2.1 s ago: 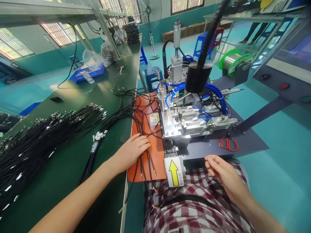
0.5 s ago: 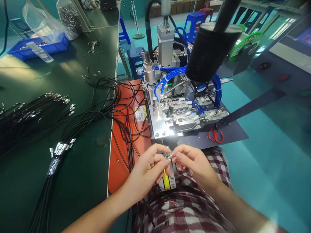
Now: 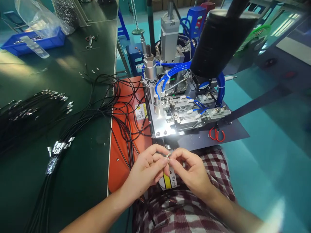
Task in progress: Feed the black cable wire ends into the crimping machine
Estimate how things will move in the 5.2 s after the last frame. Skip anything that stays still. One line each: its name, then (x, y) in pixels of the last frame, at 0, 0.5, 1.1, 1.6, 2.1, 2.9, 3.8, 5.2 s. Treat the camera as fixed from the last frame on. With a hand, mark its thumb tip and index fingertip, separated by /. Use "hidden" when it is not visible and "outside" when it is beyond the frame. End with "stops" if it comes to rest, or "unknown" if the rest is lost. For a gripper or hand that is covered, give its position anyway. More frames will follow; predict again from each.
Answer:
black cable with stripped wire ends: (168, 157) (169, 158) (170, 159) (171, 165) (169, 161) (168, 161) (168, 160) (166, 149)
left hand: (171, 157)/(170, 156) (173, 158)/(168, 159) (173, 159)/(169, 161) (174, 166)/(169, 168) (172, 161)/(168, 164) (171, 160)/(167, 162) (170, 160)/(166, 164) (162, 153)/(168, 152)
right hand: (170, 159)/(171, 165) (171, 157)/(173, 160) (171, 158)/(173, 161) (171, 158)/(173, 164) (171, 159)/(171, 162) (169, 158)/(171, 164) (170, 159)/(170, 164) (172, 146)/(175, 152)

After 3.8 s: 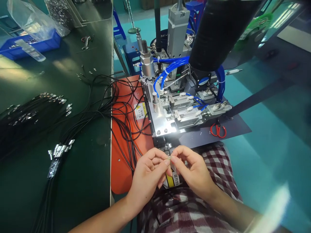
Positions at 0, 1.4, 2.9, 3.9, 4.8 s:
black cable with stripped wire ends: (170, 159) (168, 148) stops
left hand: (172, 159)/(168, 163) (164, 152)/(170, 151) (164, 152)/(168, 146) (159, 151)/(166, 148) (159, 152)/(165, 148)
right hand: (172, 157)/(172, 162) (173, 144)/(176, 150) (174, 142)/(177, 148) (175, 143)/(175, 146) (174, 142)/(174, 146)

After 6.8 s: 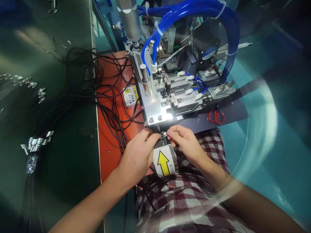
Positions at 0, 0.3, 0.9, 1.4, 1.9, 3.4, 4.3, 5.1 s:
black cable with stripped wire ends: (162, 135) (162, 136) (164, 136) (160, 136) (131, 95) stops
black cable with stripped wire ends: hidden hidden hidden hidden (143, 187) (172, 161) (179, 156) (175, 155)
left hand: (152, 142)/(160, 138) (152, 141)/(160, 139) (155, 144)/(165, 137) (147, 146)/(158, 139) (138, 157)/(146, 141) (172, 167)/(177, 158) (181, 160)/(178, 168) (181, 156)/(170, 162)
right hand: (166, 129)/(170, 136) (166, 130)/(170, 136) (167, 129)/(169, 137) (175, 130)/(173, 138) (186, 144)/(188, 152) (178, 161)/(175, 159) (184, 150)/(179, 155) (182, 152)/(180, 155)

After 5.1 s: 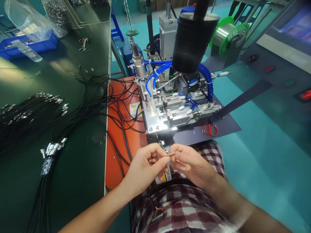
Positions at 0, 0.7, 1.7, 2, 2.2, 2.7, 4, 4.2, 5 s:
left hand: (173, 157)/(165, 162) (173, 156)/(164, 161) (167, 153)/(166, 152) (166, 151)/(165, 154) (166, 152)/(163, 156) (167, 153)/(164, 156) (170, 156)/(165, 159) (170, 156)/(166, 159) (171, 155)/(167, 157)
right hand: (174, 153)/(173, 157) (172, 153)/(173, 158) (167, 152)/(171, 159) (165, 154)/(169, 161) (169, 154)/(171, 159) (169, 153)/(172, 158) (169, 156)/(172, 157) (167, 157)/(172, 157) (175, 157)/(172, 154)

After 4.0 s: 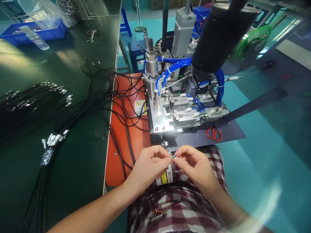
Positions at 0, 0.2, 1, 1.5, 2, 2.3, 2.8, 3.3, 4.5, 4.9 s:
black cable with stripped wire ends: (172, 159) (172, 158) (174, 157) (173, 157) (176, 169) (177, 171) (170, 154) stops
left hand: (175, 158)/(170, 161) (175, 158)/(171, 161) (177, 157)/(172, 159) (174, 157)/(171, 160) (176, 171)/(175, 171) (178, 172)/(175, 173) (172, 153)/(167, 157) (170, 150)/(167, 155) (170, 152)/(168, 157) (164, 152)/(169, 154)
right hand: (173, 158)/(176, 158) (172, 158)/(176, 159) (180, 159)/(178, 156) (180, 161)/(175, 162) (176, 165)/(179, 168) (176, 166)/(178, 168) (174, 146)/(174, 149) (170, 148)/(172, 153) (171, 150)/(172, 156) (171, 148)/(174, 155)

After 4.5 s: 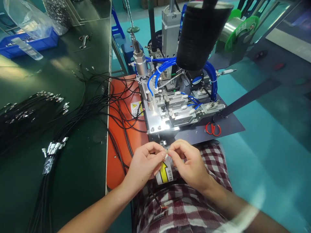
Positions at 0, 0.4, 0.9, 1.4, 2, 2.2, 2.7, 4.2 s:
black cable with stripped wire ends: (167, 153) (167, 153) (164, 143) stops
left hand: (168, 152)/(165, 157) (162, 152)/(167, 154) (157, 148)/(164, 143) stops
right hand: (169, 150)/(170, 155) (168, 147)/(172, 154) (167, 140)/(171, 145) stops

